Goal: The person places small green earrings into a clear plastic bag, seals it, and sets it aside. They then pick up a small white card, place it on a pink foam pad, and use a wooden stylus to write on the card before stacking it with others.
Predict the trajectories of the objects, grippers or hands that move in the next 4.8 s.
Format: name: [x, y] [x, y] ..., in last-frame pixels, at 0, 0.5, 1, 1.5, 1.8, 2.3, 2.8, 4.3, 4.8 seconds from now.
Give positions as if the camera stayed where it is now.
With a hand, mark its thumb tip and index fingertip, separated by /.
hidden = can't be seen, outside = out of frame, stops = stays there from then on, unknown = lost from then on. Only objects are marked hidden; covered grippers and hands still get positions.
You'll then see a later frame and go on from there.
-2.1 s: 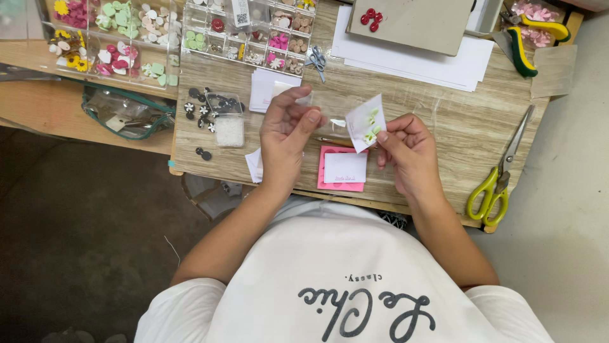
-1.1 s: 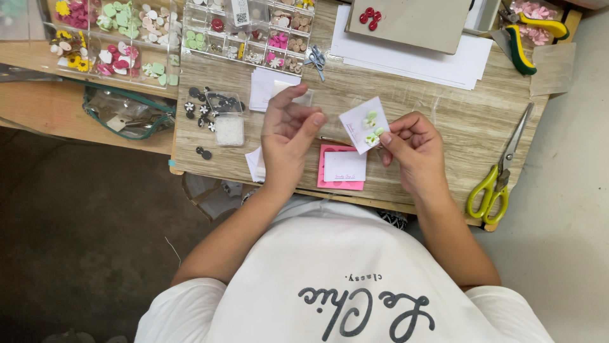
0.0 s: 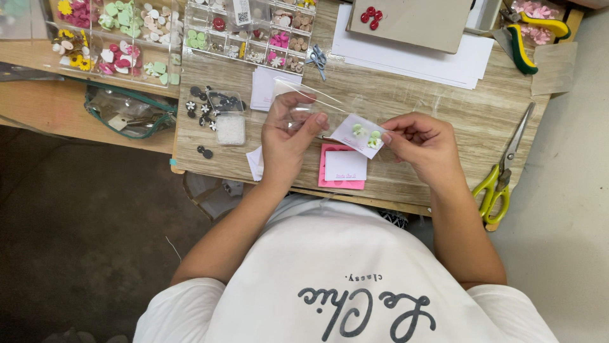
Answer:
white card with green earrings: [360, 135] [372, 130] [367, 128] [365, 128] [362, 128] [364, 128] [362, 125] [374, 124] [353, 134]
clear plastic bag: [314, 111] [319, 114] [324, 114] [323, 114] [324, 115] [330, 114] [332, 117] [357, 119] [351, 132]
left hand: [323, 115]/[307, 101] [328, 118]/[313, 101] [331, 120]/[315, 103] [332, 119]/[316, 101] [338, 120]/[321, 102] [327, 113]/[324, 115] [333, 116]/[331, 115] [347, 123]/[332, 88] [355, 138]/[344, 102]
right hand: [382, 136]/[386, 126] [397, 123]/[395, 115] [390, 120]/[390, 112] [388, 118]/[387, 111] [387, 119]/[387, 111] [386, 124]/[391, 115] [389, 123]/[394, 117] [389, 133]/[401, 132] [383, 140]/[398, 143]

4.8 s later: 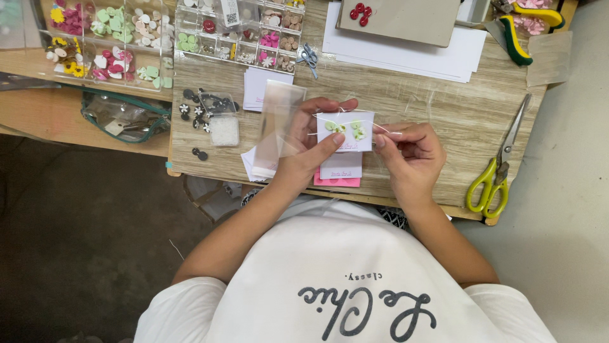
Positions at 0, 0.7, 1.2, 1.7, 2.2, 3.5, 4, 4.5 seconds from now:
white card with green earrings: [344, 131] [307, 127] [298, 125] [305, 108] [327, 129] [334, 187] [360, 195] [412, 193]
clear plastic bag: [343, 130] [310, 127] [308, 133] [321, 133] [335, 160] [349, 160] [375, 174] [441, 175]
left hand: [345, 136]/[334, 101] [229, 99]/[289, 83] [251, 103]/[307, 104] [291, 100]/[334, 113] [334, 115]/[368, 132] [350, 147]/[356, 119] [378, 158]/[391, 140] [441, 160]/[463, 147]
right hand: [375, 137]/[390, 139] [334, 177]/[332, 147] [325, 189]/[321, 149] [320, 192]/[317, 136] [341, 166]/[343, 148] [374, 144]/[390, 136] [396, 143]/[395, 141] [485, 142]/[483, 138]

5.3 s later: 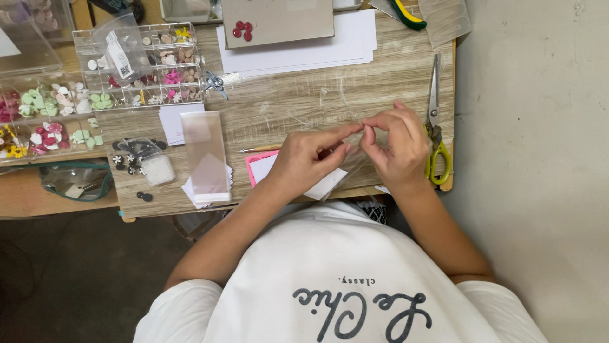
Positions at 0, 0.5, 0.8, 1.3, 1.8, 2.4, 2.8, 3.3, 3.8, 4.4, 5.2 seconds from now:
white card with green earrings: [325, 183] [327, 185] [328, 190] [297, 189] [306, 209] [293, 221] [287, 218] [306, 193] [311, 173] [310, 163] [302, 158]
clear plastic bag: [345, 163] [347, 164] [351, 170] [319, 158] [324, 180] [311, 192] [302, 189] [310, 163] [312, 163] [312, 152] [303, 148]
thin adhesive backing strip: hidden [374, 127] [399, 134] [427, 145] hidden hidden hidden hidden hidden hidden hidden
left hand: [346, 145]/[358, 125] [350, 150]/[366, 130] [348, 154]/[362, 135] [303, 150]/[312, 123] [314, 166]/[323, 144] [298, 179]/[306, 158] [289, 176]/[297, 155] [301, 170]/[297, 138] [302, 146]/[307, 135] [305, 135]/[307, 118] [297, 133]/[298, 113]
right hand: [367, 124]/[368, 122] [383, 121]/[381, 121] [423, 119]/[421, 122] [449, 149]/[444, 147] [371, 189]/[405, 172] [356, 257]/[361, 156] [353, 174]/[364, 131] [324, 165]/[321, 158] [326, 140]/[323, 135] [331, 128]/[334, 122] [316, 131]/[322, 102]

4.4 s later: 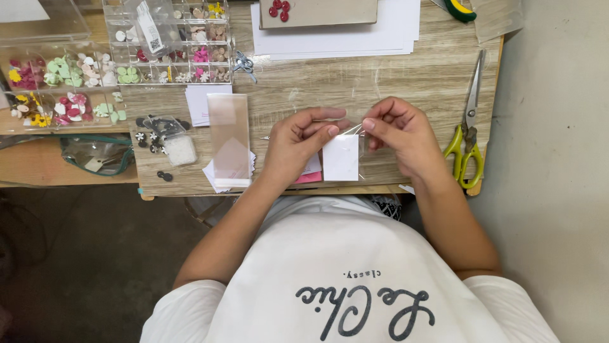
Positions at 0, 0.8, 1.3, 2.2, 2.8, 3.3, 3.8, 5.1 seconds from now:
white card with green earrings: [341, 157] [334, 152] [320, 148] [340, 171] [337, 164] [326, 138] [319, 134] [317, 134]
clear plastic bag: [344, 146] [335, 141] [318, 138] [335, 164] [332, 167] [327, 146] [321, 140] [317, 131]
left hand: [340, 127]/[343, 109] [331, 125]/[335, 104] [314, 121]/[316, 103] [299, 142]/[327, 129] [320, 140]/[360, 146] [317, 135]/[336, 107] [318, 133]/[332, 103] [286, 116]/[329, 102]
right hand: [365, 122]/[368, 116] [350, 124]/[359, 94] [361, 124]/[364, 77] [350, 142]/[351, 136] [326, 141]/[324, 135] [344, 145]/[345, 127] [343, 139]/[350, 131] [344, 133]/[350, 135]

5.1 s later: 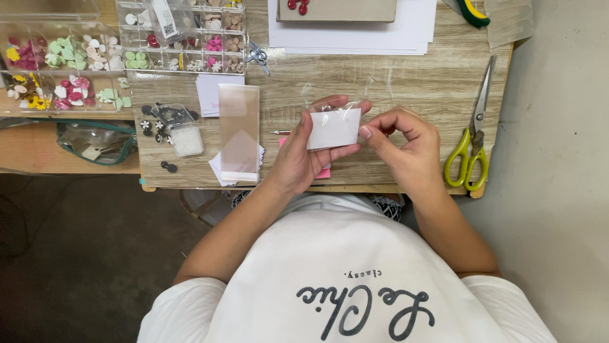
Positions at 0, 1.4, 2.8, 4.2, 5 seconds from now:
white card with green earrings: [334, 129] [336, 139] [195, 207] [121, 255] hidden
clear plastic bag: [334, 126] [337, 135] [195, 205] [119, 253] hidden
left hand: [306, 108]/[347, 97] [311, 116]/[350, 110] [187, 181]/[201, 163] [106, 253]/[109, 238] [97, 262]/[90, 246]
right hand: [361, 129]/[367, 131] [365, 118]/[385, 115] [170, 253]/[146, 201] [132, 258]/[82, 242] [138, 256]/[113, 237]

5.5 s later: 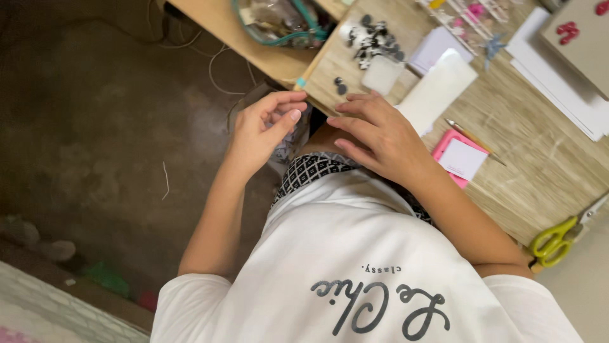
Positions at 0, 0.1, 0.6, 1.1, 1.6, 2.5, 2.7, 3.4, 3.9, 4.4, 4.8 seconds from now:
stack of clear plastic bags: [433, 97] [433, 97] [431, 98] [430, 99] [431, 99] [488, 95] [504, 112] [539, 138] [525, 122] [533, 124] [536, 115]
left hand: [298, 112]/[304, 96] [323, 107]/[328, 94] [396, 109]/[404, 97] [418, 98]/[423, 87] [418, 108]/[424, 93] [462, 113]/[471, 109] [494, 119]/[502, 114] [531, 115]/[569, 116] [525, 101]/[558, 93] [526, 107]/[551, 110] [546, 96]/[566, 96]
right hand: [333, 142]/[330, 121] [359, 138]/[358, 119] [409, 132]/[417, 121] [407, 148]/[428, 118] [404, 143]/[425, 115] [497, 108]/[564, 67] [530, 116]/[598, 83] [571, 153]/[585, 159] [562, 144]/[565, 138] [561, 144]/[563, 137] [572, 125]/[582, 112]

